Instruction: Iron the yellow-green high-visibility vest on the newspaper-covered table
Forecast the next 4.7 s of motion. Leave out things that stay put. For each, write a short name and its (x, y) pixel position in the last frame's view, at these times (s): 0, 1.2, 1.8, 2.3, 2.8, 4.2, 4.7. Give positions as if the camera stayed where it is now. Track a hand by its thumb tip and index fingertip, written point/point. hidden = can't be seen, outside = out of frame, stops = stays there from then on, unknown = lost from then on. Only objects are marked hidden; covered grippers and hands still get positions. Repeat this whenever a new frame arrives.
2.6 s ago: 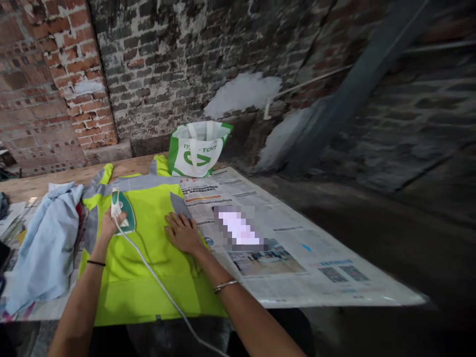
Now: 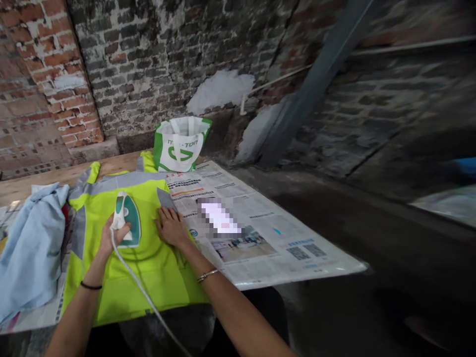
green and white corded iron: (126, 219) (138, 210) (140, 207) (107, 215) (118, 226) (144, 216) (141, 204)
left hand: (128, 225)/(125, 222) (144, 213)/(140, 212) (144, 210)/(140, 208) (110, 218)/(106, 219) (120, 230)/(117, 225) (148, 222)/(143, 217) (146, 207)/(141, 204)

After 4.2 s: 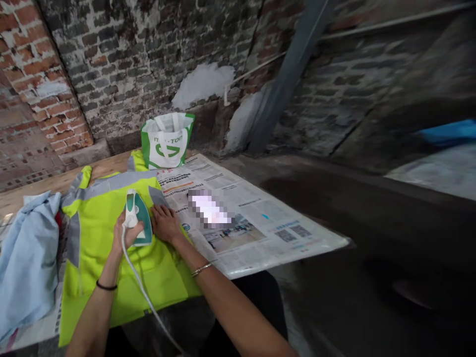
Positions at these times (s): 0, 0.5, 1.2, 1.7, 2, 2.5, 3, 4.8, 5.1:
green and white corded iron: (137, 218) (133, 207) (117, 227) (116, 222) (119, 227) (126, 210) (137, 200) hidden (99, 232)
left hand: (141, 223)/(136, 219) (138, 209)/(134, 206) (118, 232)/(115, 232) (118, 227)/(115, 224) (121, 233)/(118, 232) (133, 214)/(128, 210) (140, 203)/(137, 200) unknown

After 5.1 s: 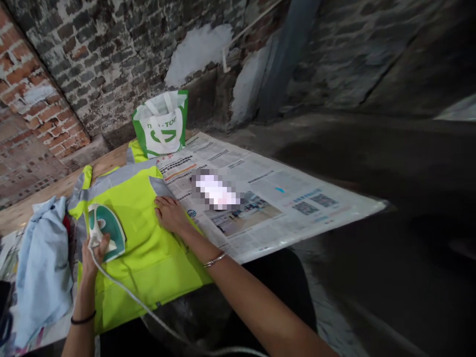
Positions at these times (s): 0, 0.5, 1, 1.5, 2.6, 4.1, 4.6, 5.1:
green and white corded iron: (105, 232) (103, 215) (122, 228) (135, 191) (127, 198) (105, 226) (105, 227) hidden
left hand: (107, 235)/(104, 235) (106, 216)/(102, 217) (125, 231)/(121, 231) (142, 190)/(136, 191) (133, 197)/(128, 197) (109, 228)/(105, 229) (108, 229)/(104, 231) unknown
right hand: (157, 209)/(152, 203) (163, 209)/(159, 203) (166, 211)/(162, 204) (167, 212)/(163, 203) (168, 212)/(163, 206) stops

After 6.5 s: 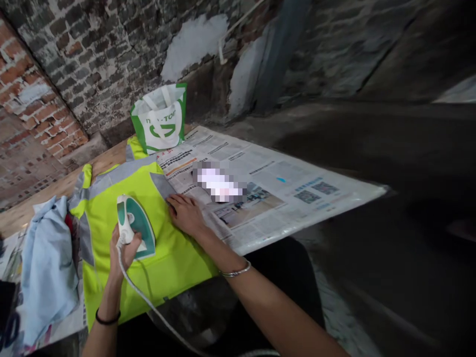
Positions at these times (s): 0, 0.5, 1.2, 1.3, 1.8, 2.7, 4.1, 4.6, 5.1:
green and white corded iron: (134, 227) (135, 189) (143, 202) (138, 187) (138, 228) (121, 235) (104, 209) (110, 241) (100, 212)
left hand: (137, 231)/(132, 228) (141, 188)/(137, 188) (147, 203)/(142, 201) (143, 189)/(139, 189) (141, 233)/(136, 233) (126, 237)/(120, 234) (107, 207)/(104, 209) (112, 246)/(108, 245) (103, 209)/(100, 212)

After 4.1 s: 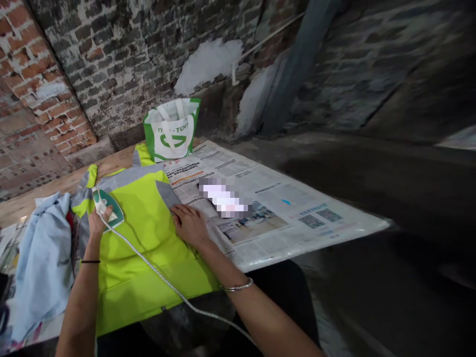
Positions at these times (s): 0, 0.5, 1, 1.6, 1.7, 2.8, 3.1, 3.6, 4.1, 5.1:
green and white corded iron: (107, 208) (110, 241) (103, 211) (117, 227) (117, 213) (142, 199) (152, 220) (140, 190) (142, 224) (108, 218)
left hand: (111, 207)/(107, 209) (112, 246)/(108, 245) (106, 208)/(103, 211) (120, 227)/(116, 223) (120, 212)/(117, 211) (149, 199)/(144, 197) (159, 223)/(152, 222) (147, 188)/(143, 189) (145, 229)/(140, 229) (112, 222)/(105, 220)

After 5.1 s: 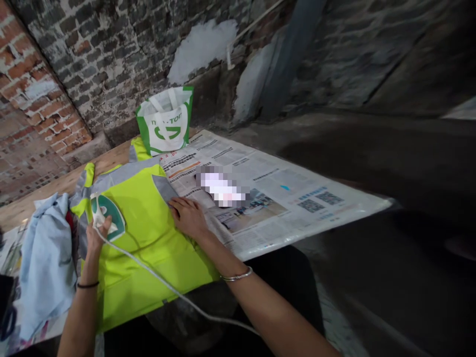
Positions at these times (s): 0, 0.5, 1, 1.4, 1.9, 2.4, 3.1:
green and white corded iron: (106, 217) (107, 226) (111, 229) (115, 232) (120, 203) (132, 219) (137, 217)
left hand: (110, 221)/(104, 219) (109, 227)/(104, 229) unknown

